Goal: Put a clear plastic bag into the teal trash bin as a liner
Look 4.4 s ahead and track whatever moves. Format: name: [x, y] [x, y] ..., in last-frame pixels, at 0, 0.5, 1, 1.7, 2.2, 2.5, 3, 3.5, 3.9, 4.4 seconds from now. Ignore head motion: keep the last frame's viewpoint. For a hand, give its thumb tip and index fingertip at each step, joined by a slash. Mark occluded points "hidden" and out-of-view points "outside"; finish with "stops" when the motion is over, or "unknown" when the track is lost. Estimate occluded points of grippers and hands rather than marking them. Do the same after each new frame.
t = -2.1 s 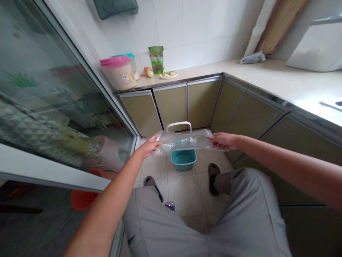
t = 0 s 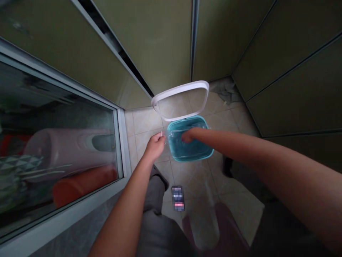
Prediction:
left hand: [166, 135]/[166, 133] [176, 157]/[180, 153] [169, 164]/[172, 165] [170, 161]/[172, 161] [168, 152]/[163, 142] [164, 147]/[163, 139] [163, 143]/[164, 142] [159, 132]/[161, 133] [164, 126]/[165, 127] [161, 123]/[162, 123]

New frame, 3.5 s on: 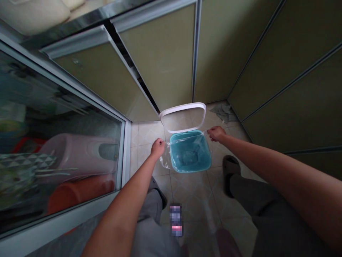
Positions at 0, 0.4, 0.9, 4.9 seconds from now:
left hand: [162, 143]/[164, 144] [167, 138]/[167, 139] [165, 134]/[165, 134] [174, 165]/[172, 153]

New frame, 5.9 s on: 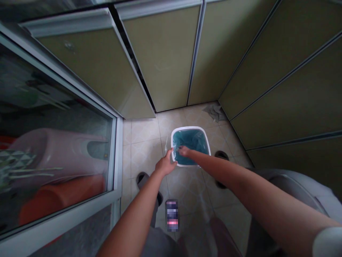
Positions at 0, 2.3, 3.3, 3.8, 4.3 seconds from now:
clear plastic bag: [190, 145] [192, 158] stops
left hand: [176, 162]/[173, 149] [179, 175]/[179, 168] unknown
right hand: [177, 150]/[177, 150] [213, 175]/[205, 161] [278, 147]/[306, 77] [209, 154]/[200, 145] [207, 169]/[194, 159]

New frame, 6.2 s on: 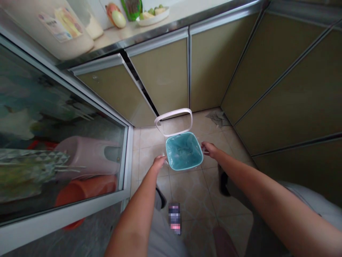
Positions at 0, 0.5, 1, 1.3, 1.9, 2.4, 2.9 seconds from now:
clear plastic bag: [183, 151] [189, 184] hidden hidden [198, 249] [192, 207] [187, 192]
left hand: [166, 157]/[166, 158] [161, 167]/[158, 169] outside outside [168, 187]/[166, 186] [163, 175]/[162, 168] [163, 172]/[162, 162]
right hand: [202, 143]/[202, 146] [212, 147]/[217, 152] outside outside [227, 177]/[229, 182] [218, 159]/[218, 161] [213, 146]/[217, 143]

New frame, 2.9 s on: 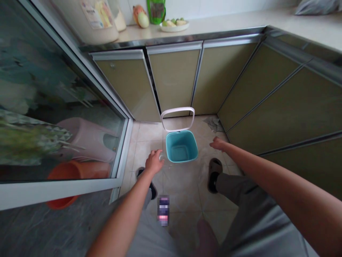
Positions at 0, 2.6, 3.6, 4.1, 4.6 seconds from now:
white hinged rim of the teal trash bin: [178, 119] [178, 119] [181, 146] [182, 146] [179, 122]
left hand: [163, 160]/[162, 152] [134, 97]/[152, 123] [163, 155]/[160, 153] [162, 159]/[160, 160] [162, 159]/[158, 161]
right hand: [209, 144]/[212, 142] [266, 102]/[235, 125] [189, 162]/[187, 158] [192, 163]/[186, 157] [190, 117]/[184, 112]

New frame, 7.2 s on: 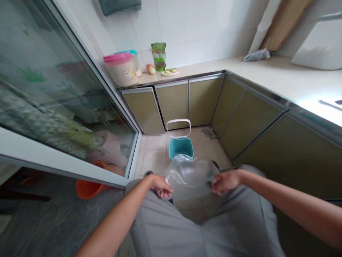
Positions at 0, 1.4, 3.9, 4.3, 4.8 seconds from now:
clear plastic bag: [190, 177] [178, 137] [180, 141] [182, 148] [181, 151]
left hand: [178, 182]/[175, 181] [157, 135]/[153, 136] [176, 144]/[179, 142] [171, 153]/[172, 154] [169, 160]/[170, 161]
right hand: [208, 191]/[214, 190] [201, 136]/[200, 134] unknown

